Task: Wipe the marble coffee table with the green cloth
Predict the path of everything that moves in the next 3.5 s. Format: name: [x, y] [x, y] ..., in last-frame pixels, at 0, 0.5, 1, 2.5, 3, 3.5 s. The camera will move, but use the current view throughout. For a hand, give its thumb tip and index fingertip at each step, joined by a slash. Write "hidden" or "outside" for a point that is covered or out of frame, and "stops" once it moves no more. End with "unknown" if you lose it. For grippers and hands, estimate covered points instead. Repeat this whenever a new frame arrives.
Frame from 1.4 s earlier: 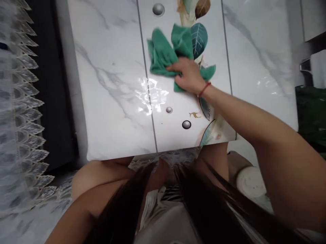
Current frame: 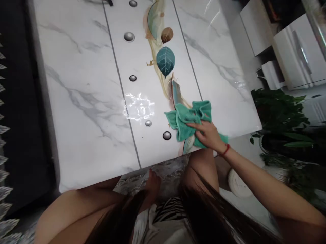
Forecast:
green cloth: [193, 121] [182, 31] [208, 113] [219, 81] [230, 81] [241, 81]
right hand: [195, 131]/[183, 126] [182, 37]/[178, 30] [208, 130]/[196, 119] [217, 91]/[210, 80] unknown

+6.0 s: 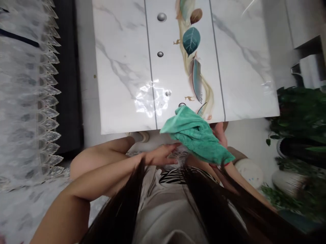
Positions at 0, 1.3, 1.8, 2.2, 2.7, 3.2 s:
green cloth: [196, 134] [228, 48] [180, 86] [186, 108] [190, 104] [209, 52]
left hand: [175, 162]/[180, 148] [150, 95]/[125, 90] [167, 104]/[172, 101] [192, 97]/[191, 103] [181, 72]/[185, 71] unknown

